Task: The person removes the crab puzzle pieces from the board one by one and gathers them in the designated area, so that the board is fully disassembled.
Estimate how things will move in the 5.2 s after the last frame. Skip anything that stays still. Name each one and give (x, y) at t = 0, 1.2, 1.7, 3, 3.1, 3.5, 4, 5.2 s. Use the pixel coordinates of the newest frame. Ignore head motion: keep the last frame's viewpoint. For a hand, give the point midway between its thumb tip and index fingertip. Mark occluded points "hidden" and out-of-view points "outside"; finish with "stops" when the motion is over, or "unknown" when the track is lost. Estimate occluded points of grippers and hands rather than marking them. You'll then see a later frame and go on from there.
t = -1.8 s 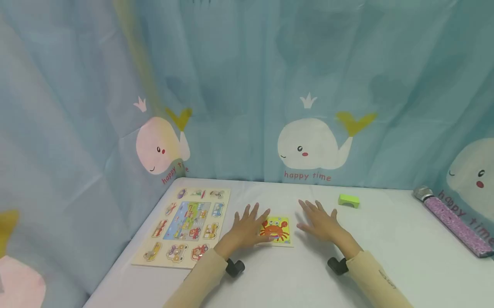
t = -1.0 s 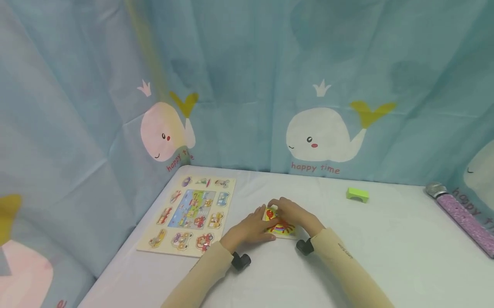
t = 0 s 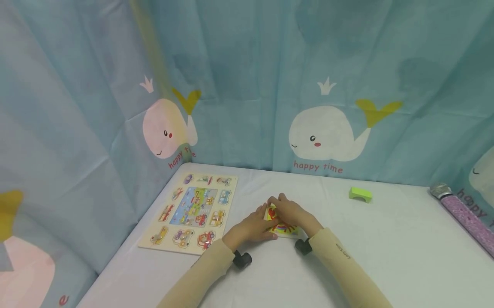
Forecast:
top-left crab claw puzzle piece: (272, 212) (273, 211) (272, 211) (315, 209) stops
right hand: (268, 211) (268, 210) (269, 207) (313, 206) (313, 205) (293, 205) (276, 213) (277, 211)

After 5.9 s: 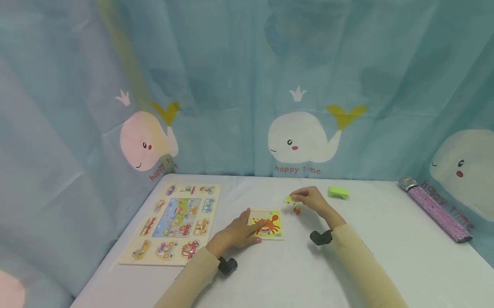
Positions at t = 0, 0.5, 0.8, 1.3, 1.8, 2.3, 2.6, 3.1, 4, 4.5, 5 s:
crab eyes puzzle piece: (289, 201) (312, 209) stops
top-right crab claw puzzle piece: (276, 216) (276, 216) (276, 216) (276, 216) (276, 216) (275, 217) (274, 216) (274, 213) (309, 207) (333, 213) (327, 211)
right hand: (287, 198) (311, 206) (310, 206) (309, 206) (277, 211) (266, 220) (267, 221) (267, 214) (303, 199) (329, 208) (321, 206)

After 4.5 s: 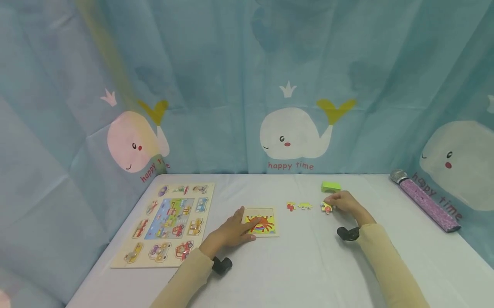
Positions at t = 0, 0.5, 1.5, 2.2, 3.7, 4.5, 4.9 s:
crab left-side puzzle piece: (249, 219) (249, 219) (249, 219) (249, 220) (294, 219) stops
right hand: (322, 204) (315, 202) (250, 217) (245, 221) (293, 217) (287, 216) (257, 217)

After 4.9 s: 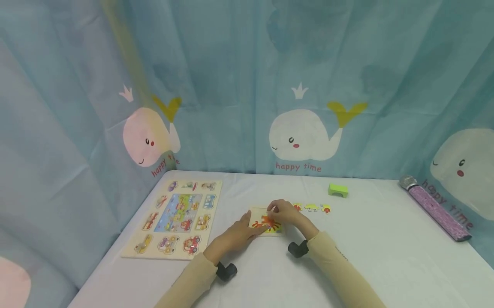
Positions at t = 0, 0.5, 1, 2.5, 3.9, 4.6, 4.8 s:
orange crab body puzzle piece: (267, 219) (266, 220) (267, 220) (315, 221) stops
right hand: (264, 216) (260, 219) (260, 218) (314, 219) (268, 222) stops

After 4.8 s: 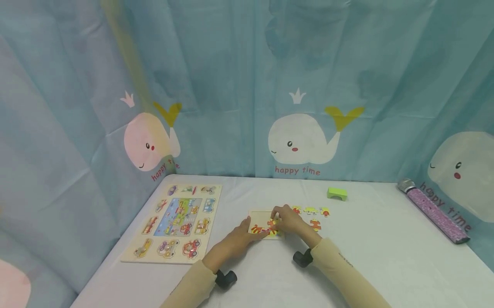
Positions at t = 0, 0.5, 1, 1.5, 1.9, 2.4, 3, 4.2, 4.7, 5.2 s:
crab right-side puzzle piece: (273, 224) (273, 224) (273, 223) (274, 221) (300, 217) (329, 225) stops
left hand: (258, 238) (258, 238) (257, 239) (258, 238) (258, 237) (257, 237) (256, 237) (248, 234) unknown
right hand: (267, 226) (270, 224) (272, 225) (273, 222) (295, 215) (329, 224) (333, 226) (252, 228) stops

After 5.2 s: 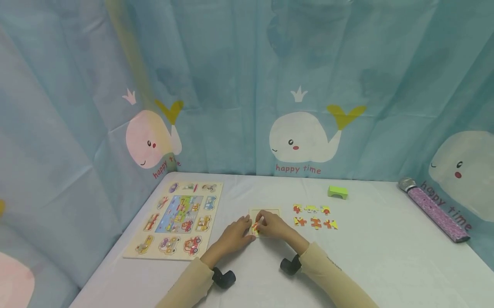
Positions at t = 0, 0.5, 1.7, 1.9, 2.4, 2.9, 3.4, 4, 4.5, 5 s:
bottom-left crab legs puzzle piece: (255, 228) (257, 227) (300, 237) stops
striped crab belly puzzle piece: (266, 229) (266, 229) (266, 229) (266, 229) (266, 229) (265, 229) (265, 229) (265, 228) (267, 227) (297, 225)
right hand: (252, 227) (254, 226) (299, 235) (299, 235) (294, 228) (263, 229) (263, 232) (263, 231) (265, 227) (297, 227)

